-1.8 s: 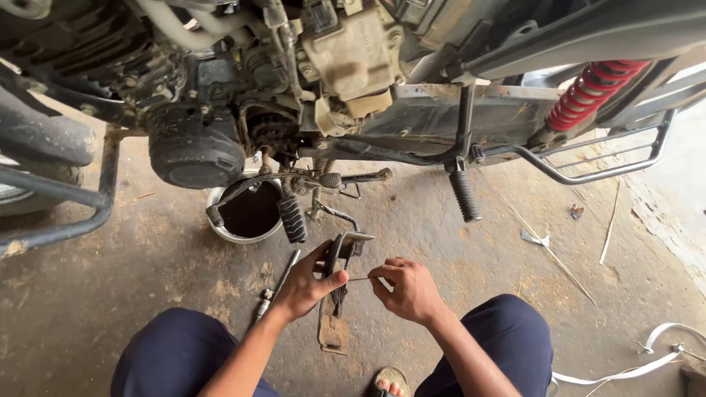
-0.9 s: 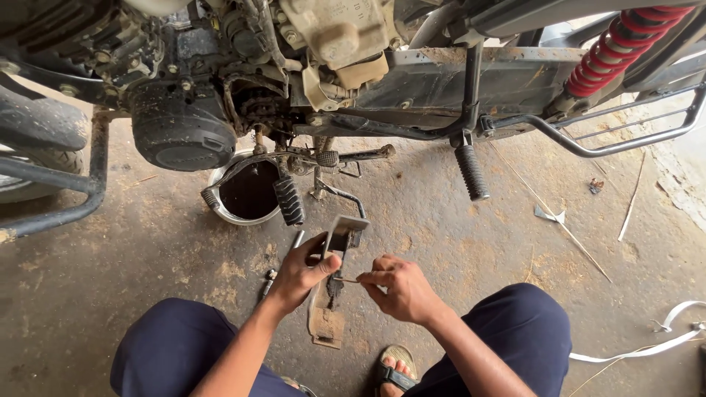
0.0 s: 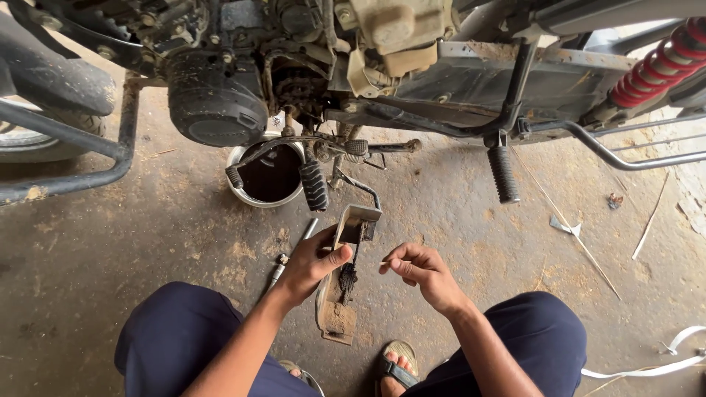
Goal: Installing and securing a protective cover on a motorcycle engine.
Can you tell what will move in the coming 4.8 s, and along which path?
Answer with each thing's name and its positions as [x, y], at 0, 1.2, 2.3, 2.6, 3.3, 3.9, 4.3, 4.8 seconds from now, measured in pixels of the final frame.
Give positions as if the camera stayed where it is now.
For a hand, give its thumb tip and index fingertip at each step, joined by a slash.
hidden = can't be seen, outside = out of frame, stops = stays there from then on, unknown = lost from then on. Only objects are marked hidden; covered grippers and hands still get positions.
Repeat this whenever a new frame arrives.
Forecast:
dirty gray-black sprocket cover: [343, 273] [349, 271] [342, 265] [332, 255] [333, 257] [333, 254] [341, 253] [352, 250]
thin metal scraping tool: [385, 262] [358, 269] [371, 271] [372, 271] [378, 247] [370, 255] [373, 259] [379, 281]
left hand: [348, 251]/[351, 242] [361, 253]/[354, 250] [343, 244]/[342, 250] [319, 226]/[349, 230] [325, 243]/[338, 225] [327, 242]/[341, 223] [342, 253]/[345, 221] [352, 254]/[349, 203]
right hand: [392, 264]/[390, 268] [358, 275]/[361, 272] [368, 282]/[362, 274] [366, 279]/[369, 276] [381, 251]/[374, 243] [373, 254]/[369, 255] [373, 263]/[373, 261] [386, 280]/[384, 279]

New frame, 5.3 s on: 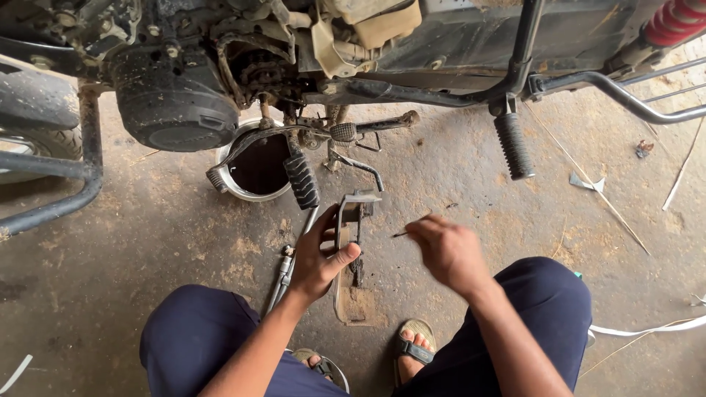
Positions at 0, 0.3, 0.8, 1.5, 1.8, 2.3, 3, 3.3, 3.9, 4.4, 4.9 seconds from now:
dirty gray-black sprocket cover: [353, 256] [357, 261] [354, 264] [354, 266] [356, 265] [360, 266] stops
thin metal scraping tool: [403, 234] [392, 239] [374, 248] hidden hidden hidden hidden hidden hidden hidden hidden
left hand: [356, 250]/[342, 207] [367, 255]/[350, 215] [370, 254]/[358, 223] [366, 252]/[358, 231] [368, 254]/[355, 219] [372, 256]/[361, 223] [375, 260]/[363, 226] [375, 260]/[356, 219] [376, 261]/[353, 213] [367, 258]/[357, 217] [376, 263]/[356, 218]
right hand: [415, 231]/[411, 228] [384, 251]/[370, 241] [379, 261]/[374, 258] [374, 254]/[372, 248] [378, 254]/[369, 244] [382, 257]/[367, 247] [380, 260]/[365, 253] [381, 262]/[366, 256] [376, 267]/[368, 262] [377, 254]/[376, 253] [388, 268]/[375, 261]

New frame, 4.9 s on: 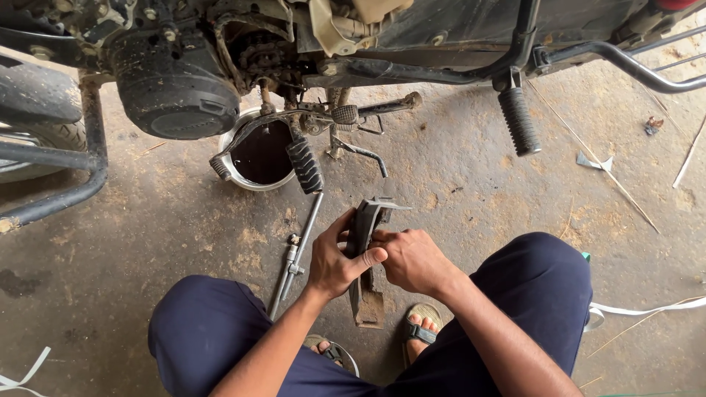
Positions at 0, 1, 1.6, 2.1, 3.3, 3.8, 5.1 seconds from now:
dirty gray-black sprocket cover: [368, 260] [361, 254] [377, 243] [365, 244] [359, 253] [357, 258] [354, 260]
thin metal scraping tool: hidden [370, 273] [399, 247] [417, 242] [404, 260] [390, 272] [385, 278]
left hand: [382, 256]/[360, 211] [367, 244]/[362, 219] [379, 218]/[386, 231] [352, 215]/[366, 239] [342, 238]/[375, 223] [343, 247]/[369, 215] [349, 259]/[368, 201]
right hand: [394, 261]/[380, 254] [380, 275]/[379, 273] [407, 249]/[406, 256] [426, 242]/[429, 248] [413, 267]/[406, 262] [411, 280]/[398, 271] [407, 275]/[396, 269]

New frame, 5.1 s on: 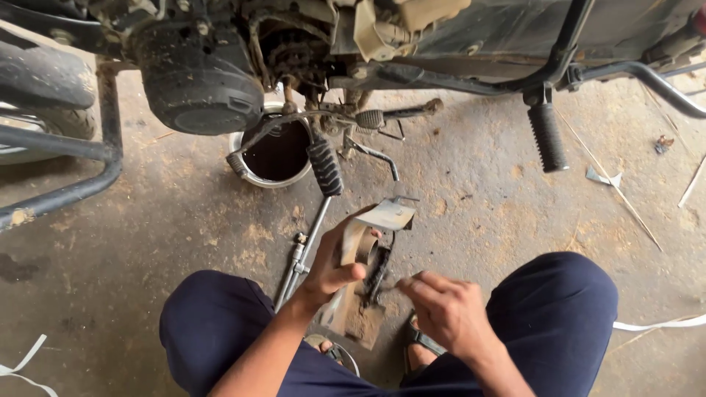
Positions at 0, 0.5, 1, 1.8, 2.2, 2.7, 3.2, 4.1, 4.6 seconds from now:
dirty gray-black sprocket cover: [364, 271] [377, 254] [378, 254] [375, 252] [372, 250] [371, 252] [371, 240] [373, 251] [375, 251]
thin metal scraping tool: [392, 289] [387, 300] [387, 289] [384, 307] [382, 299] [383, 303] [369, 317] hidden hidden
left hand: [360, 272]/[378, 210] [383, 287]/[374, 202] [387, 284]/[374, 203] [385, 277]/[367, 202] [383, 277]/[365, 200] [380, 275]/[361, 200] [382, 266]/[357, 192] [388, 279]/[364, 205] [389, 277]/[366, 208]
right hand: [414, 287]/[403, 280] [400, 310]/[397, 303] [397, 296]/[394, 290] [395, 311]/[391, 304] [401, 300]/[396, 295] [392, 314]/[386, 308] [384, 329]/[382, 324] [385, 304]/[381, 297] [383, 302]/[381, 299]

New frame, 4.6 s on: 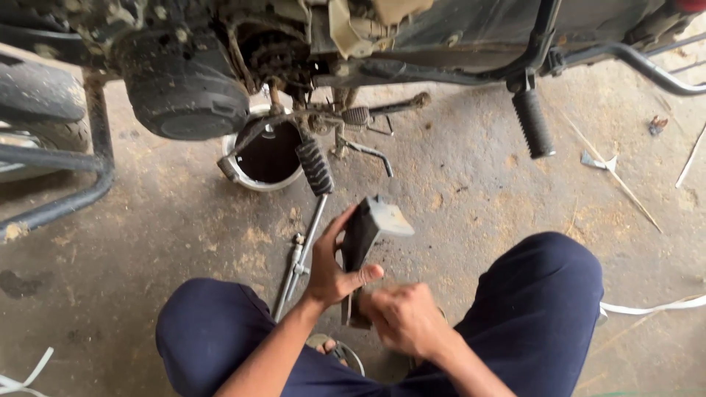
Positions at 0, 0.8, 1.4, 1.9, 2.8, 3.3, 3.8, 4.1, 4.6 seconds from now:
dirty gray-black sprocket cover: [364, 249] [393, 240] [362, 218] [360, 252] [342, 276] [348, 268] [349, 276] [352, 255] [361, 265]
thin metal scraping tool: hidden [473, 265] [544, 264] [438, 259] [366, 279] [360, 290] [353, 302] [393, 278] [459, 237]
left hand: [377, 274]/[354, 207] [410, 258]/[379, 195] [374, 224]/[343, 195] [345, 242]/[364, 220] [357, 290]/[349, 226] [365, 283]/[352, 225] [357, 268]/[357, 226] [333, 217]/[365, 222] [339, 221]/[392, 237]
right hand: [376, 299]/[374, 296] [487, 276]/[487, 265] [554, 268]/[558, 263] [451, 262]/[448, 252] [378, 293]/[380, 293] [382, 296]/[376, 290] [366, 299]/[362, 297] [440, 253]/[435, 252] [476, 241]/[475, 239]

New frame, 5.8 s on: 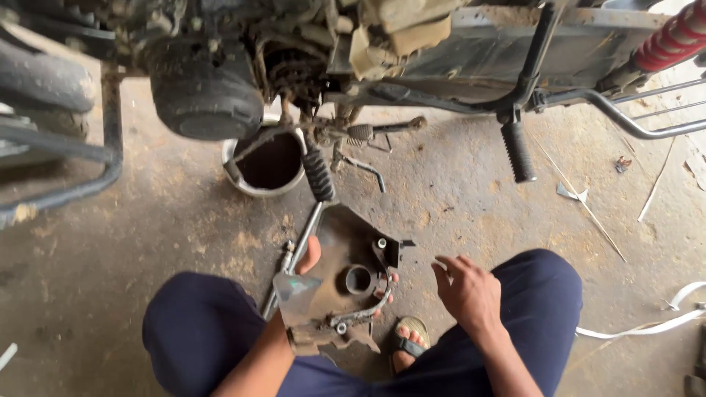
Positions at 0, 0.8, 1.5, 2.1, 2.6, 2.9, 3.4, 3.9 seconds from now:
dirty gray-black sprocket cover: [340, 279] [328, 283] [352, 209] [376, 147] [321, 124] [327, 130] [323, 122] [337, 117]
thin metal scraping tool: [439, 264] hidden hidden hidden hidden hidden hidden [379, 153]
left hand: [311, 256]/[353, 234] [363, 293]/[286, 260] [305, 275]/[273, 249] [318, 216]/[283, 174] [302, 180]/[251, 148] [297, 176]/[249, 146] [279, 156]/[264, 156] [292, 153]/[277, 146]
right hand: [434, 269]/[437, 260] [356, 337]/[367, 307] [358, 203]/[346, 189] [376, 161]/[377, 153] [337, 151]/[350, 156] [343, 156]/[352, 161] [350, 144]/[348, 144] [354, 151]/[387, 134]

